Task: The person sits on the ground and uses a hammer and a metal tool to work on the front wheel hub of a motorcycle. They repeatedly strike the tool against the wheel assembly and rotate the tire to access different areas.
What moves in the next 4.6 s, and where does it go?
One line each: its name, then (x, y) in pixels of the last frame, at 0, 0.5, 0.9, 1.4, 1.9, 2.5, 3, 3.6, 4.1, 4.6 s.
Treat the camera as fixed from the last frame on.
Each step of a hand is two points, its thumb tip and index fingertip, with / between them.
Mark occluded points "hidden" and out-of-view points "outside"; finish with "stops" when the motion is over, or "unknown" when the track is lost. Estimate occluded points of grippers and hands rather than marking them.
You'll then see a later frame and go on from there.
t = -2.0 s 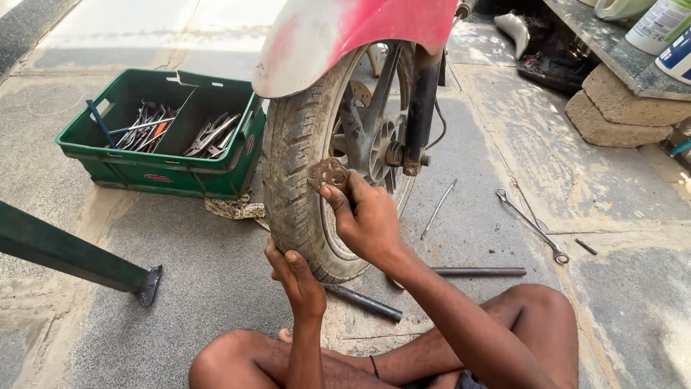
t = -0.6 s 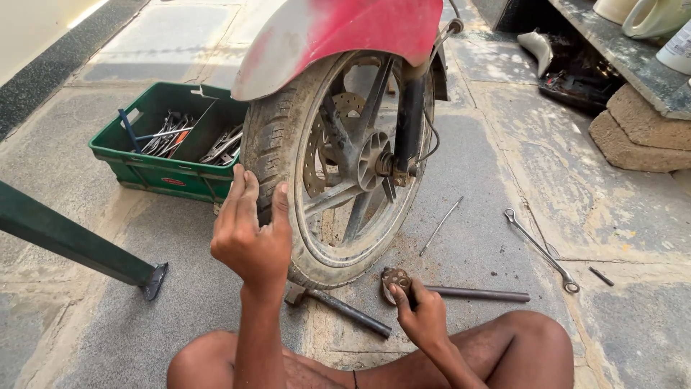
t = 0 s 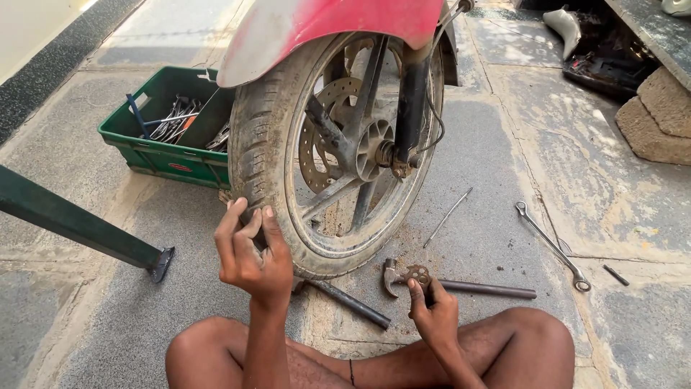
rusty flat multi-hole spanner: (419, 281) (417, 281) (407, 286) (362, 276) (300, 251) (298, 258) (296, 256) (287, 250) (287, 249) (284, 263)
motorcycle front wheel: (337, 157) (339, 153) (336, 152) (333, 149) (318, 149) (310, 153) stops
left hand: (267, 208)/(260, 219) (262, 230)/(267, 236) (265, 235)/(268, 240) (269, 243)/(269, 246) (270, 254)/(271, 258) (269, 256)/(269, 257) (271, 255)/(270, 258) (257, 269)/(244, 240) (257, 270)/(243, 238) (232, 282)/(244, 237)
right hand: (410, 282)/(413, 288) (407, 282)/(409, 285) (400, 283)/(401, 289) (359, 275)/(354, 269) (302, 259)/(318, 259) (300, 268)/(316, 268) (298, 267)/(313, 263) (290, 264)/(307, 259) (289, 263)/(305, 266) (276, 264)/(280, 267)

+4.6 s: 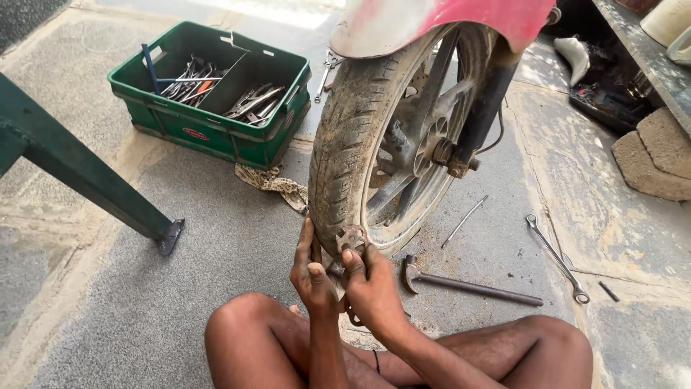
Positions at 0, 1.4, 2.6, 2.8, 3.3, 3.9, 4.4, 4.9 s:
rusty flat multi-hole spanner: (352, 254) (435, 293) (430, 287) (429, 282) (424, 220) (426, 204) stops
motorcycle front wheel: (394, 146) (406, 137) (401, 142) (397, 140) (401, 143) (386, 140) (383, 140) (390, 141)
left hand: (312, 269)/(308, 223) (357, 244)/(317, 218) (366, 255)/(324, 235) (360, 253)/(323, 236) (364, 255)/(324, 237) (368, 259)/(341, 240) stops
right hand: (346, 255)/(345, 258) (430, 283)/(428, 283) (437, 304)/(448, 290) (433, 299)/(447, 287) (430, 229)/(429, 215) (426, 208)/(424, 200) (426, 210)/(423, 203) (433, 216)/(423, 206)

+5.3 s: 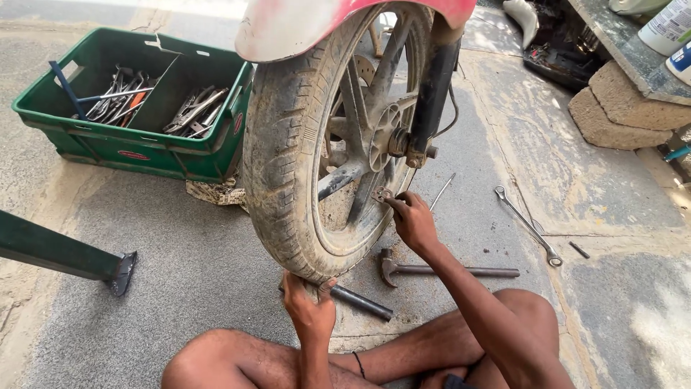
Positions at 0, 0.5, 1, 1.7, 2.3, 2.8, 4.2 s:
rusty flat multi-hole spanner: (389, 200) (389, 200) (386, 198) (390, 205) (406, 218) (407, 205) (402, 193)
right hand: (394, 209)/(387, 198) (398, 210)/(390, 202) (395, 209)/(385, 201) (380, 209)/(390, 203) (400, 210)/(406, 210) (421, 203)/(426, 194) (415, 192)/(419, 189)

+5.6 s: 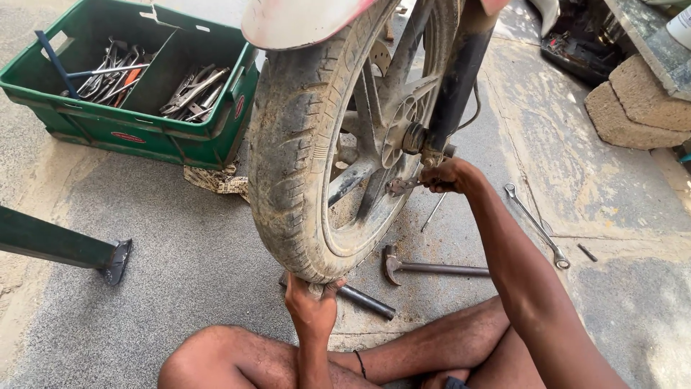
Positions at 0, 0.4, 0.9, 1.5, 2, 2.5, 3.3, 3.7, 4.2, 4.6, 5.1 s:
rusty flat multi-hole spanner: (412, 184) (411, 188) (406, 208) (406, 212) (408, 199) (409, 195) (405, 199) (398, 207) (400, 206) (400, 211) (391, 216)
left hand: (344, 276)/(312, 260) (342, 277)/(309, 260) (340, 281)/(307, 269) (341, 283)/(305, 264) (343, 278)/(312, 264) (346, 280)/(311, 262) (344, 278)/(306, 258) (339, 278)/(299, 260) (338, 279)/(304, 264) (337, 282)/(303, 262) (333, 275)/(290, 250)
right hand: (420, 175)/(423, 179) (421, 182)/(422, 187) (416, 209)/(414, 213) (418, 218)/(422, 213) (421, 194)/(423, 189) (419, 189)/(418, 193) (415, 193)/(423, 208) (410, 201)/(415, 218) (412, 203)/(418, 217) (410, 207)/(419, 224) (401, 215)/(409, 232)

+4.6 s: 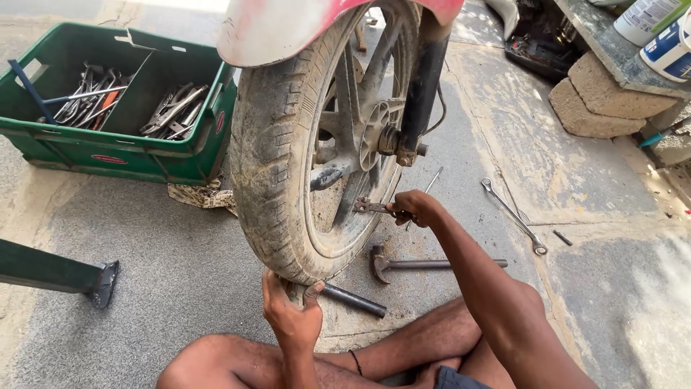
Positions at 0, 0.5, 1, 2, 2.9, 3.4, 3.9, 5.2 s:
rusty flat multi-hole spanner: (379, 207) (370, 212) (368, 204) (372, 191) (420, 233) (401, 235) (390, 242) (366, 227)
motorcycle front wheel: (325, 143) (317, 134) (318, 134) (318, 133) (346, 137) (354, 129) (354, 129) (352, 134)
left hand: (320, 279)/(286, 262) (316, 272)/(272, 252) (319, 273)/(277, 258) (338, 269)/(305, 258) (335, 283)/(260, 272) (327, 268)/(279, 288) (391, 249)/(386, 252) (374, 264)/(367, 253)
right hand: (388, 203)/(398, 218) (380, 211)/(388, 226) (368, 203)/(374, 219) (365, 190)/(366, 202) (425, 242)/(421, 235) (409, 246)/(408, 231) (411, 256)/(397, 239) (383, 241)/(369, 228)

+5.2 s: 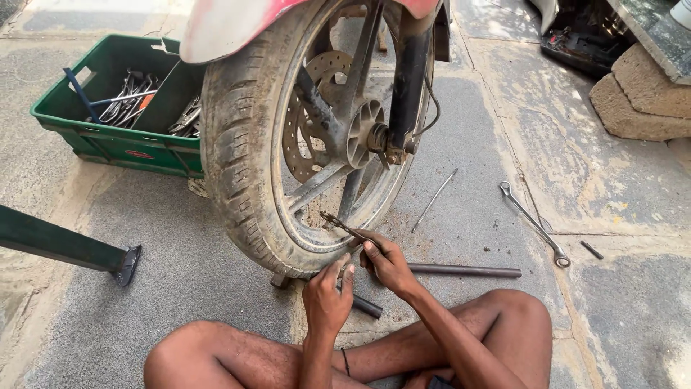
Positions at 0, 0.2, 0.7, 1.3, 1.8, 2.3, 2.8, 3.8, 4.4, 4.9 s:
rusty flat multi-hole spanner: (350, 230) (346, 230) (330, 237) (328, 242) (321, 241) (316, 234) (314, 236) (299, 227) (298, 225) (316, 238)
motorcycle front wheel: (313, 138) (314, 142) (298, 152) (299, 156) (295, 157) (295, 159) (303, 159) (299, 152) (305, 150) (309, 150)
left hand: (351, 267)/(346, 256) (345, 270)/(343, 257) (336, 273)/(332, 260) (333, 275)/(329, 261) (333, 276)/(327, 262) (334, 279)/(330, 269) (332, 281)/(327, 270) (289, 273)/(276, 252) (295, 267)/(277, 251) (312, 271)/(281, 253)
right hand: (365, 245)/(354, 232) (361, 246)/(351, 232) (348, 255)/(339, 238) (343, 257)/(335, 241) (339, 249)/(333, 241) (333, 248)/(333, 235) (327, 250)/(327, 243) (310, 231)/(318, 225) (310, 229)/(319, 225) (332, 253)/(329, 241)

